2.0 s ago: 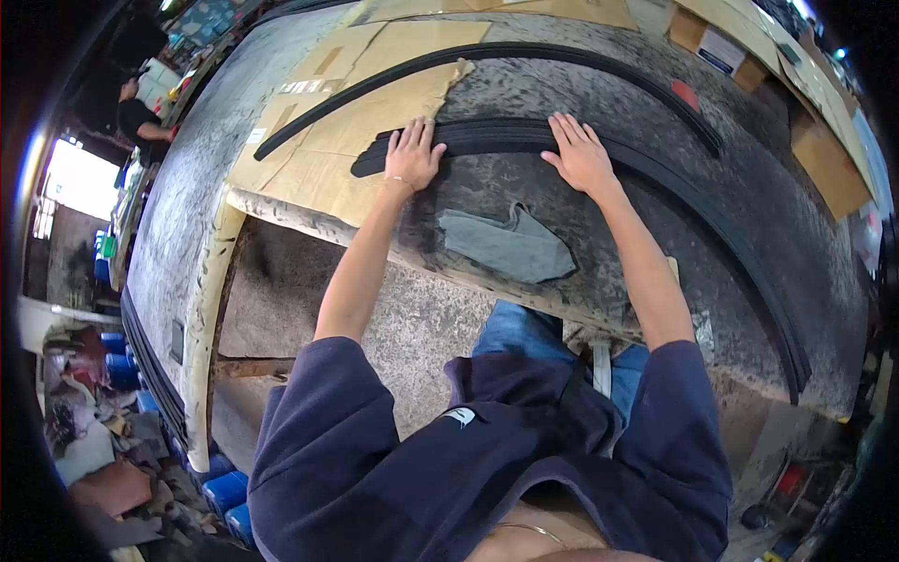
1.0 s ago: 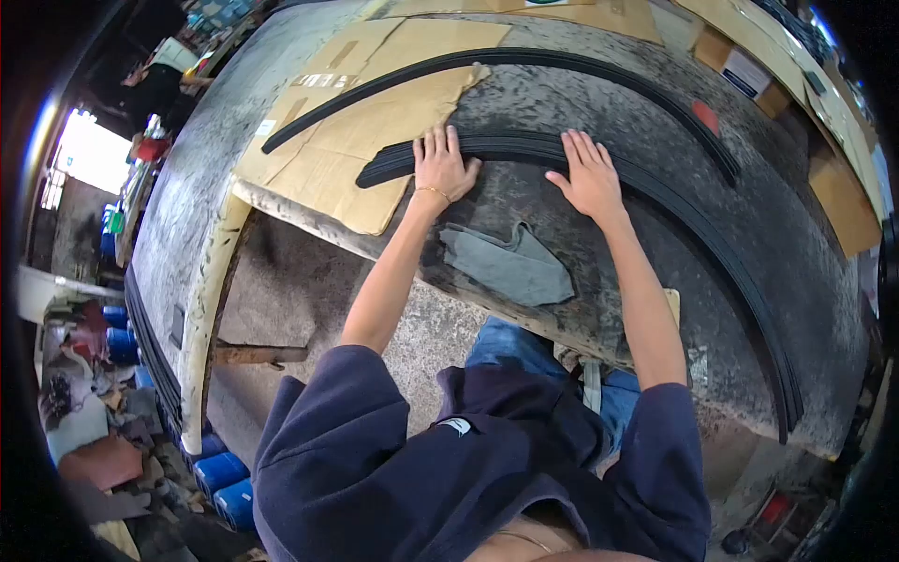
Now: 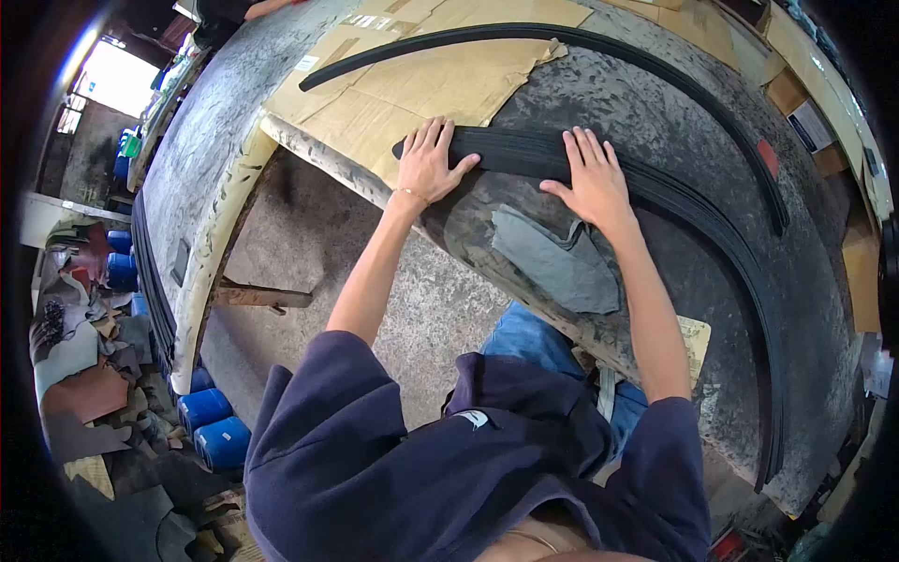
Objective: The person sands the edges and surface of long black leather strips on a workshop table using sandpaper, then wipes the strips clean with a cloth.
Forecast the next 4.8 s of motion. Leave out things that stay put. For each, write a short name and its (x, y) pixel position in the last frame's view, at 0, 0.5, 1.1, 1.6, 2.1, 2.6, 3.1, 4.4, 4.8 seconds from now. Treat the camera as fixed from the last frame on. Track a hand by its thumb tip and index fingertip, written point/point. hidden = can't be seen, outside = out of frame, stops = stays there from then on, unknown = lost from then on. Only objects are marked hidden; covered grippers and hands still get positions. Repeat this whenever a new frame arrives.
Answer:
bundle of long black leather strips: (639, 178) (656, 186) (662, 191) (662, 190) (662, 191) (670, 196) (707, 222) (656, 189) (656, 191)
red sandpaper with pale yellow backing: (694, 348) (694, 348) (694, 348) (694, 348) (694, 348) (694, 348) (694, 348) (599, 377) (530, 164)
left hand: (474, 154)/(445, 117) (478, 162)/(448, 118) (479, 163)/(449, 120) (494, 166)/(486, 124) (493, 165)/(485, 123) (492, 158)/(481, 120) (596, 303)/(607, 286) (567, 375)/(613, 358) (569, 185)/(567, 149)
right hand: (544, 182)/(569, 132) (544, 182)/(572, 134) (544, 181)/(572, 135) (549, 176)/(571, 137) (555, 175)/(575, 135) (570, 171)/(593, 131) (572, 182)/(598, 142) (584, 183)/(596, 145) (581, 181)/(597, 141)

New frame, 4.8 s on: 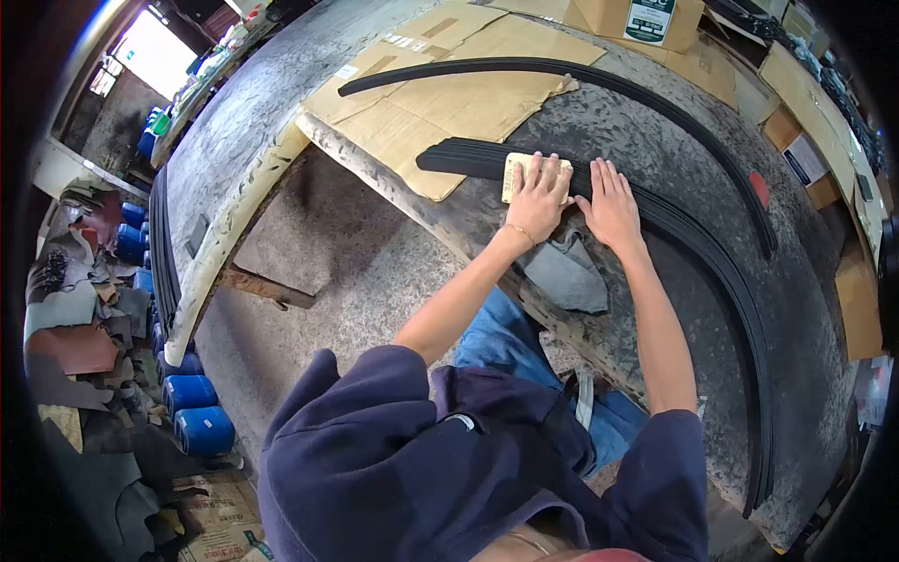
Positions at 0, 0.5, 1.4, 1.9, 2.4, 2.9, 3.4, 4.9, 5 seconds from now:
bundle of long black leather strips: (646, 208) (645, 208) (651, 210) (652, 208) (656, 209) (659, 210) (663, 215) (682, 220) (684, 229)
red sandpaper with pale yellow backing: (535, 178) (523, 174) (549, 169) (535, 165) (524, 157) (617, 183) (634, 207) (666, 260) (691, 303)
left hand: (568, 198)/(568, 166) (535, 195)/(549, 171) (563, 192)/(570, 170) (557, 180)/(558, 160) (551, 172)/(554, 158) (631, 205)/(630, 188) (642, 236)/(651, 213) (666, 230)/(662, 227) (666, 237)/(662, 206)
right hand: (580, 197)/(595, 162) (581, 197)/(597, 164) (582, 199)/(598, 165) (643, 228)/(673, 196) (639, 225)/(675, 198) (641, 221)/(677, 196) (642, 223)/(677, 197) (668, 252)/(674, 225) (690, 287)/(699, 268)

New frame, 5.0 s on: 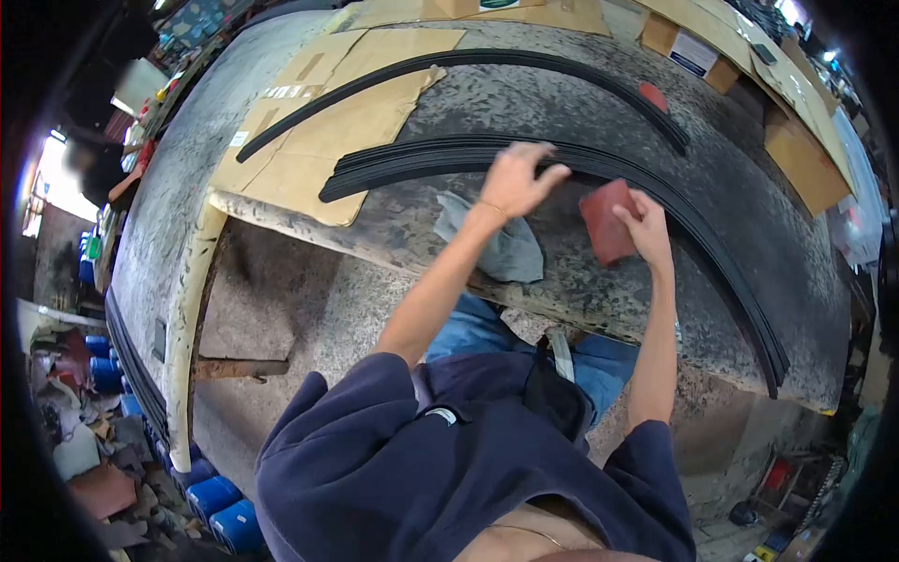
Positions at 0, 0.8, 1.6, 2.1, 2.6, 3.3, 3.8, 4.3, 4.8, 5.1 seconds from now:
bundle of long black leather strips: (576, 157) (568, 159) (581, 168) (600, 179) (602, 179) (608, 183) (594, 178) (588, 179) (597, 182) (580, 176)
red sandpaper with pale yellow backing: (610, 221) (607, 234) (607, 234) (607, 234) (607, 234) (607, 234) (628, 249) (638, 244) (556, 156) (613, 166)
left hand: (561, 171)/(548, 146) (523, 170)/(508, 134) (516, 172)/(506, 141) (594, 197)/(593, 159) (594, 193)/(593, 155) (595, 193)/(594, 156) (539, 169)/(525, 132) (540, 166)/(525, 136) (522, 146)/(524, 138) (522, 149)/(521, 142)
right hand: (607, 208)/(611, 188) (558, 177)/(586, 141) (657, 219)/(677, 200) (600, 196)/(626, 168) (598, 197)/(620, 167) (621, 225)/(644, 201) (617, 265)/(648, 247) (642, 249)/(653, 241) (552, 180)/(554, 159) (598, 181)/(603, 164)

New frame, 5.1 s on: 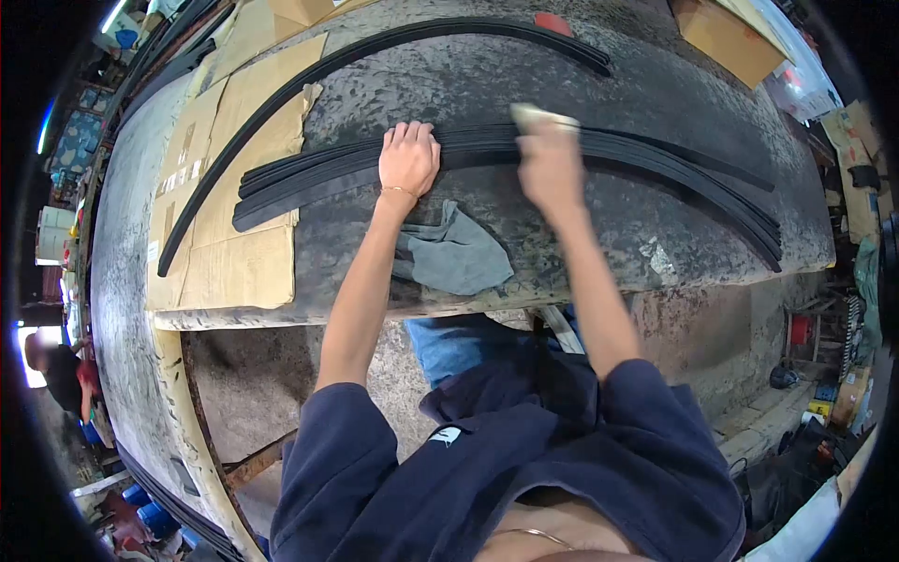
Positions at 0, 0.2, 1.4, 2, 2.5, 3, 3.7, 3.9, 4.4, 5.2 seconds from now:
bundle of long black leather strips: (508, 142) (508, 145) (511, 143) (531, 141) (537, 140) (544, 142) (550, 143) (526, 146) (499, 146) (491, 146)
red sandpaper with pale yellow backing: (545, 122) (545, 132) (592, 124) (472, 133) (451, 142) (480, 129) (504, 220) stops
left hand: (433, 139)/(429, 131) (433, 141)/(429, 131) (406, 139)/(400, 106) (403, 139)/(399, 105) (402, 140)/(398, 105) (400, 144)/(400, 109) (399, 139)/(407, 113) (448, 146)/(434, 128) (492, 171)/(476, 130) (368, 176)/(333, 138)
right hand: (531, 142)/(530, 121) (554, 161)/(547, 136) (583, 145)/(585, 132) (480, 158)/(479, 129) (470, 170)/(464, 147) (485, 155)/(490, 133) (526, 240)/(520, 205) (530, 167)/(537, 114) (509, 169)/(510, 132) (556, 167)/(562, 122)

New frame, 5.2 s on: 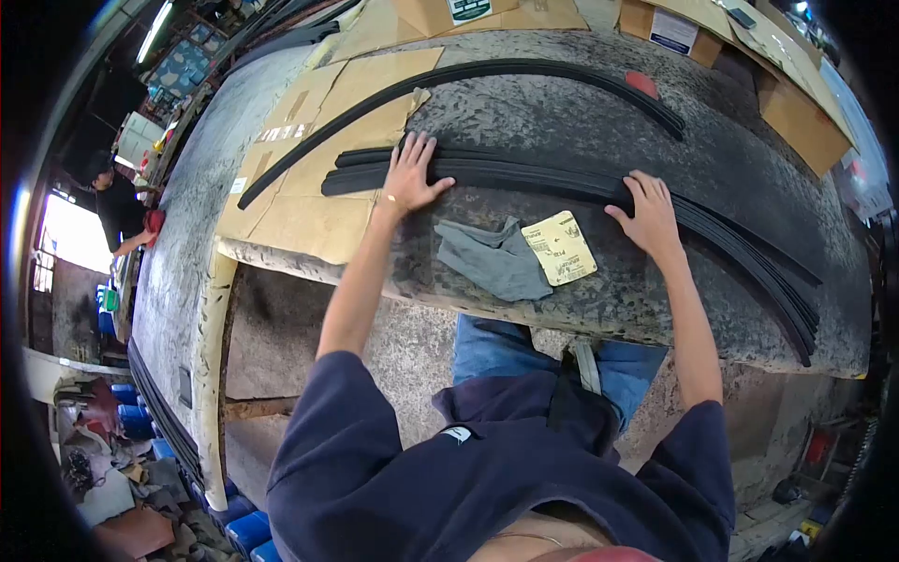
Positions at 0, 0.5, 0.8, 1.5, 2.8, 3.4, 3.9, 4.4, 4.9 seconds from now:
bundle of long black leather strips: (562, 180) (534, 176) (529, 174) (543, 177) (544, 171) (544, 172) (543, 168) (550, 166) (532, 173)
red sandpaper with pale yellow backing: (559, 247) (559, 247) (559, 247) (558, 248) (397, 168) (388, 163) (472, 161) (497, 158) (432, 140)
left hand: (452, 179)/(430, 138) (477, 191)/(462, 154) (443, 194)/(429, 162) (553, 280)/(565, 258) (405, 178)/(410, 155) (413, 175)/(403, 162) (478, 173)/(476, 150) (507, 167)/(503, 147) (440, 150)/(441, 131)
right hand: (615, 211)/(628, 172) (544, 193)/(548, 156) (519, 189)/(516, 155) (521, 190)/(514, 154) (508, 185)/(528, 146) (506, 183)/(526, 145) (509, 183)/(531, 138) (513, 186)/(535, 136) (510, 183)/(534, 130)

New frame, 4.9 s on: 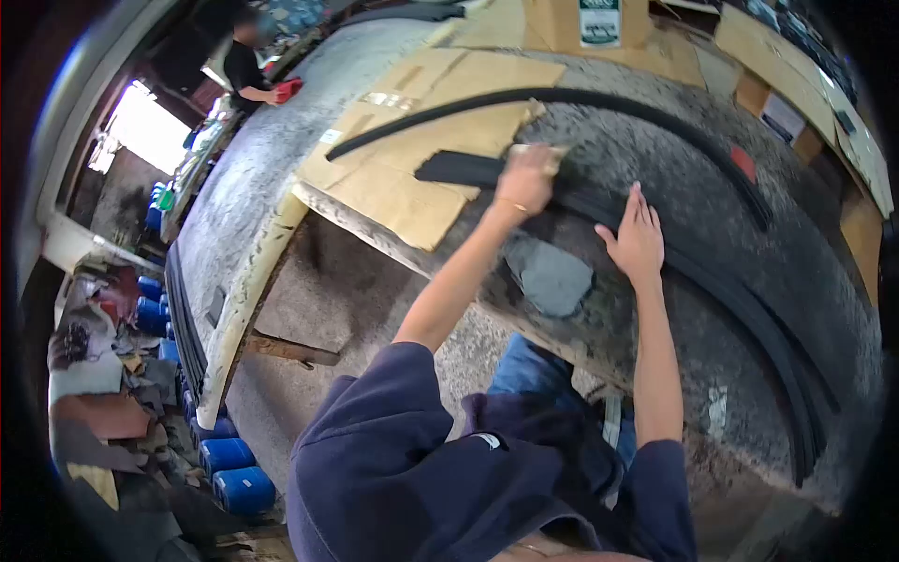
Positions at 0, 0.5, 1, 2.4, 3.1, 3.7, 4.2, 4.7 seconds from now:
bundle of long black leather strips: (625, 222) (634, 232) (629, 230) (650, 233) (656, 229) (655, 239) (681, 252) (679, 253)
red sandpaper with pale yellow backing: (539, 157) (512, 160) (427, 154) (649, 226) (689, 255) (628, 214) (661, 136) (661, 136)
left hand: (546, 171)/(552, 152) (529, 171)/(523, 166) (444, 160)/(442, 150) (648, 249)/(659, 222) (693, 279)/(701, 248) (628, 227)/(640, 210) (626, 197)/(601, 178) (661, 273)/(664, 228)
right hand: (602, 224)/(640, 182) (599, 226)/(640, 183) (600, 228)/(639, 183) (650, 255)/(696, 221) (694, 291)/(735, 260) (696, 282)/(735, 262) (699, 284)/(735, 259) (678, 278)/(710, 250)

